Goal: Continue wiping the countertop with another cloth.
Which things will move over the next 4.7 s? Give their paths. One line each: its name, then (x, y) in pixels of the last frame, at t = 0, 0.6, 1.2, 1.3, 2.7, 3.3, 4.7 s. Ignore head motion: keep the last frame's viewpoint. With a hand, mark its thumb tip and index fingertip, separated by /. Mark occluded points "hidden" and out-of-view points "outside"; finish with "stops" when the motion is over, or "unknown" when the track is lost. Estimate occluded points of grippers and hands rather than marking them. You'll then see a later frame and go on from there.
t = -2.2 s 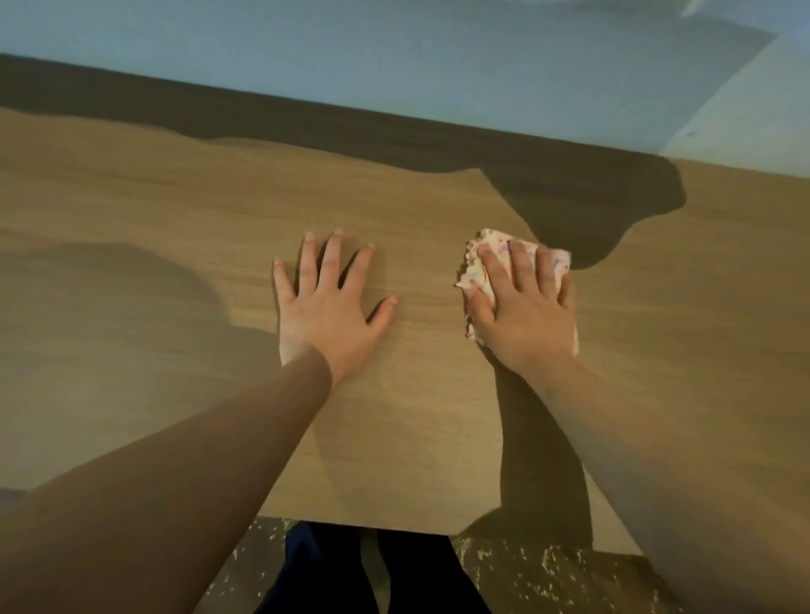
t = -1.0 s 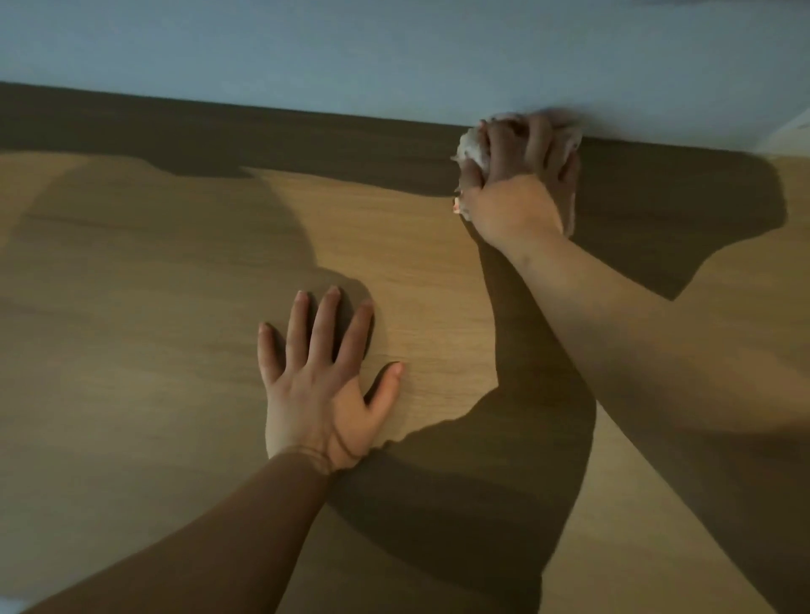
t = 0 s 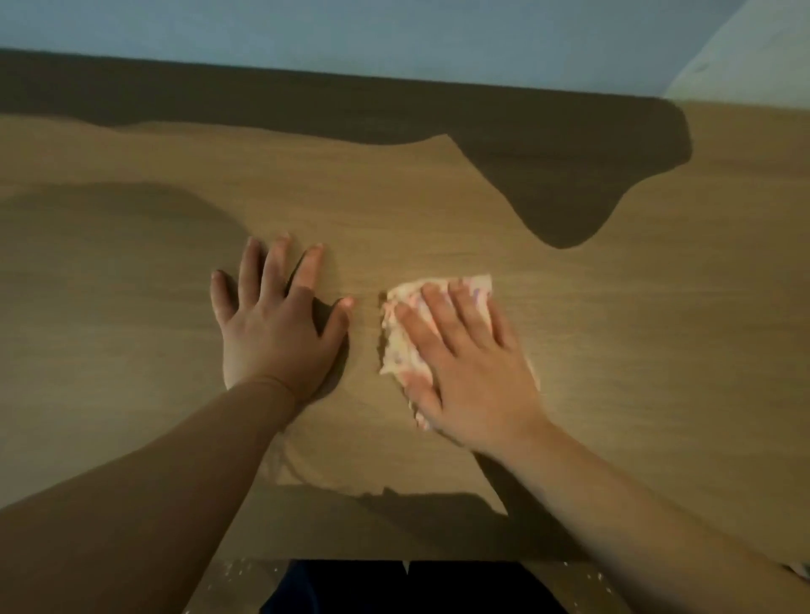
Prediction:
white cloth with colorful dots: (451, 347) (502, 473) (580, 489) (642, 481) (556, 404) (610, 261) (663, 165)
left hand: (348, 298)/(315, 244) (348, 295)/(313, 240) (351, 302)/(337, 252) (359, 310)/(340, 255) (458, 291)/(429, 241) (453, 300)/(425, 264) (459, 298)/(427, 256)
right hand: (404, 365)/(405, 299) (465, 511)/(443, 437) (528, 487)/(543, 417) (599, 461)/(628, 409) (522, 426)/(499, 377) (567, 279)/(549, 228) (602, 153)/(662, 148)

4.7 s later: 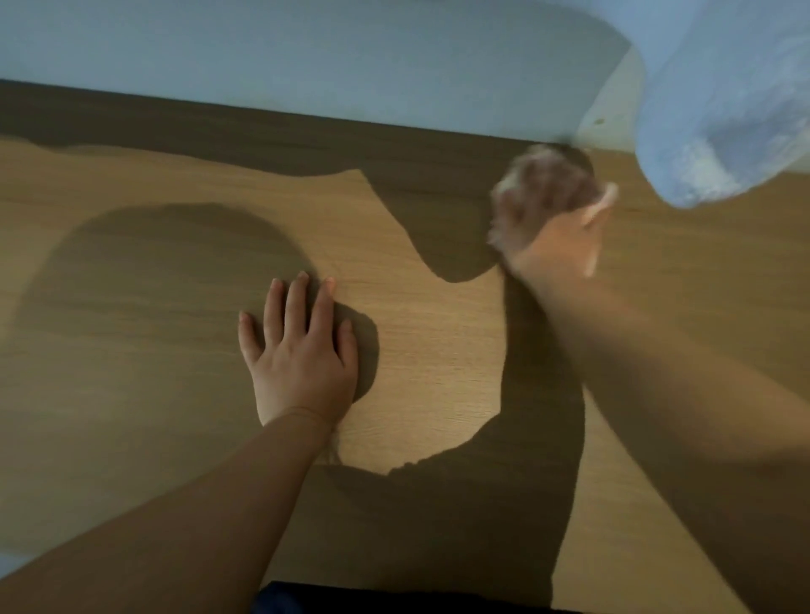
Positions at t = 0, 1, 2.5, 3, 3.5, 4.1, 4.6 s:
white cloth with colorful dots: (552, 208) (520, 441) (735, 486) (713, 376) (656, 296) (594, 252) (628, 187)
left hand: (346, 322)/(328, 280) (338, 325)/(332, 283) (496, 437)/(466, 381) (508, 365)/(493, 318) (505, 363)/(488, 323) (502, 364)/(475, 319) (501, 364)/(475, 322)
right hand: (485, 194)/(561, 191) (470, 427)/(496, 372) (680, 461)/(701, 404) (656, 364)/(667, 315) (612, 288)/(616, 245) (564, 253)/(565, 206) (598, 173)/(630, 149)

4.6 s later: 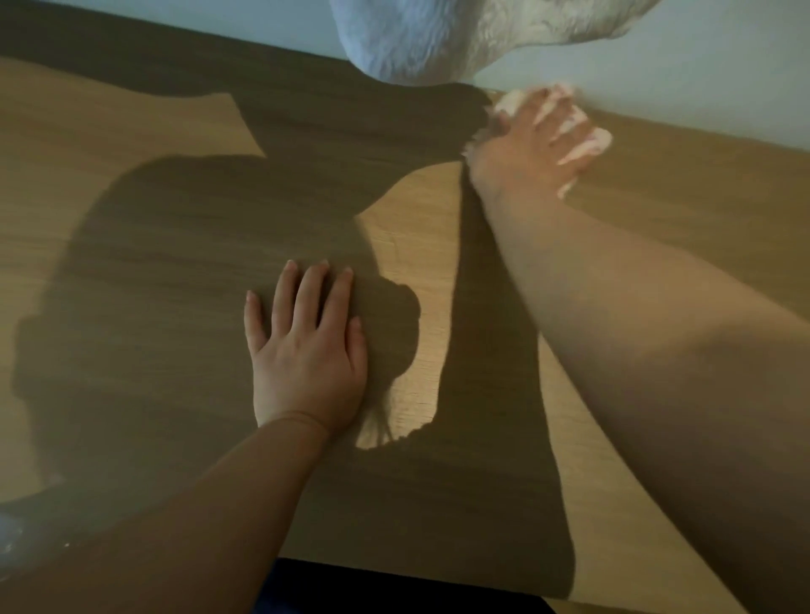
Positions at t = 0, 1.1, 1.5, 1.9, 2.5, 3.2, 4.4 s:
white cloth with colorful dots: (537, 139) (622, 355) (469, 511) (500, 505) (506, 538) (715, 518) (676, 502)
left hand: (354, 316)/(341, 271) (352, 314)/(342, 269) (347, 315)/(340, 269) (389, 379)/(377, 321) (430, 462)/(402, 387) (431, 458)/(433, 391) (573, 378)/(546, 321)
right hand: (501, 119)/(543, 95) (575, 344)/(584, 287) (418, 528)/(415, 456) (442, 505)/(453, 436) (446, 545)/(443, 467) (669, 484)/(691, 422) (635, 539)/(602, 480)

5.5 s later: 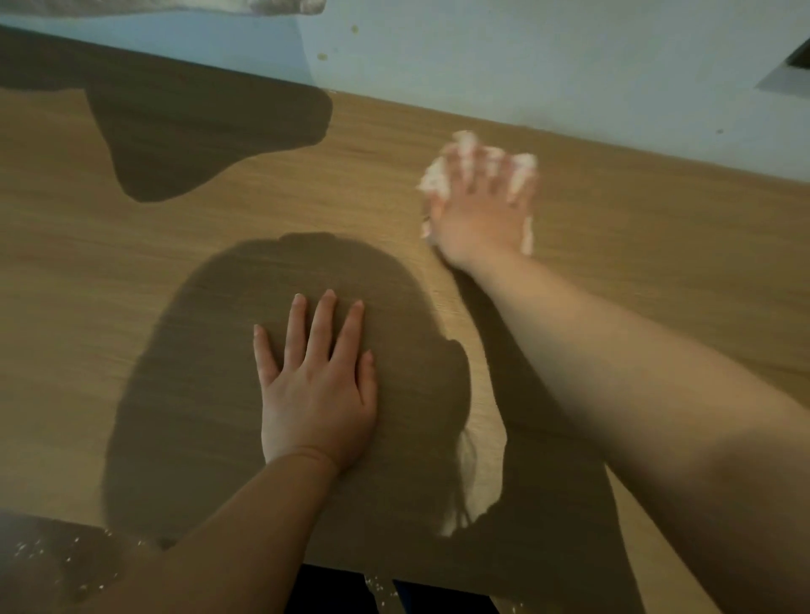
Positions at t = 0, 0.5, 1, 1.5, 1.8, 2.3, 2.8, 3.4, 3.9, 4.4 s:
white cloth with colorful dots: (478, 195) (603, 207) (604, 260) (634, 359) (454, 512) (480, 518) (468, 506) (646, 544) (684, 419) (655, 334)
left hand: (366, 351)/(352, 306) (367, 350)/(353, 302) (367, 350)/(351, 295) (363, 345)/(352, 295) (360, 344)/(349, 293) (361, 343)/(350, 296) (381, 360)/(382, 322) (554, 376)/(537, 321) (563, 315)/(543, 267) (573, 320)/(536, 277)
right hand: (437, 186)/(460, 140) (558, 189)/(596, 160) (559, 245)/(576, 206) (580, 343)/(612, 291) (402, 549)/(404, 461) (419, 532)/(421, 448) (412, 526)/(411, 454) (597, 572)/(568, 493) (630, 436)/(621, 367) (624, 363)/(594, 310)

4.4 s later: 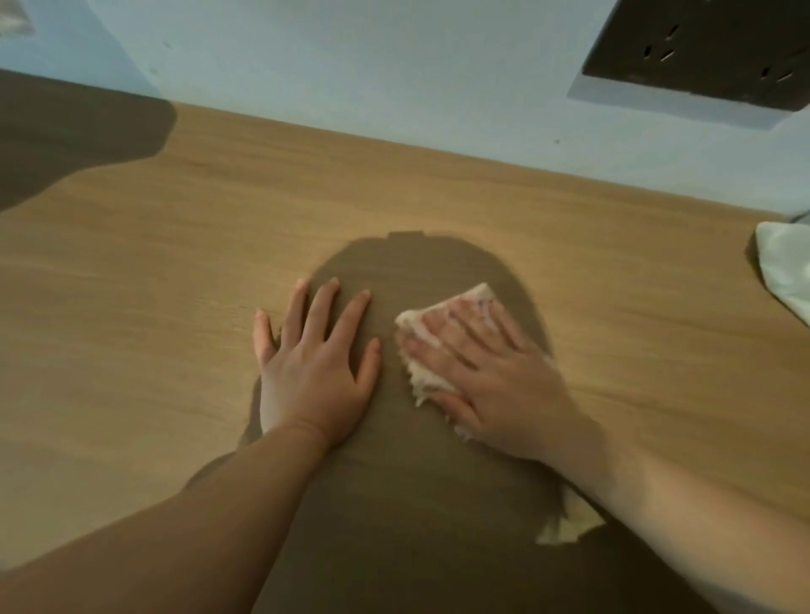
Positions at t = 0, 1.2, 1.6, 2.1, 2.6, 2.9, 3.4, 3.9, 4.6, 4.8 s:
white cloth with colorful dots: (466, 354) (530, 345) (504, 360) (539, 325) (538, 420) (551, 560) (726, 509) (778, 391) outside outside
left hand: (377, 339)/(363, 293) (378, 338)/(361, 291) (378, 340)/(362, 293) (372, 333)/(360, 288) (359, 326)/(356, 283) (407, 395)/(380, 336) (480, 443)/(448, 381) (568, 407)/(543, 347) stops
right hand: (428, 385)/(411, 329) (479, 357)/(473, 296) (458, 384)/(449, 322) (490, 318)/(505, 262) (476, 415)/(490, 354) (502, 568)/(484, 495) (666, 487)/(669, 423) (735, 371)/(737, 321) outside (755, 591)/(787, 534)

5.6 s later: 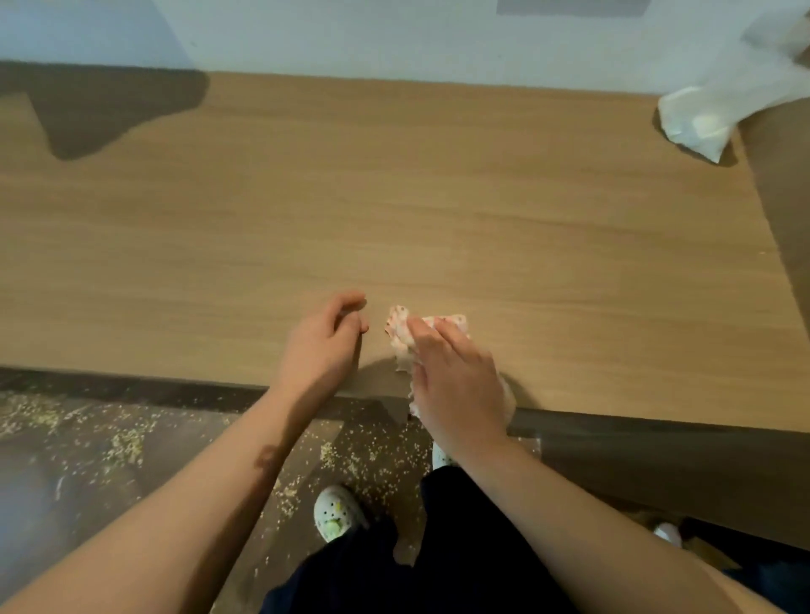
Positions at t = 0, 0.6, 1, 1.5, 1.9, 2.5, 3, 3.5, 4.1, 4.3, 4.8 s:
white cloth with colorful dots: (440, 360) (340, 381) (199, 526) outside outside outside outside outside outside outside outside
left hand: (359, 308)/(367, 285) (297, 375)/(307, 370) (149, 559)/(151, 554) outside outside outside outside outside outside outside outside
right hand: (415, 370)/(410, 320) (354, 415)/(348, 397) (213, 506)/(219, 491) outside outside outside outside outside outside outside outside

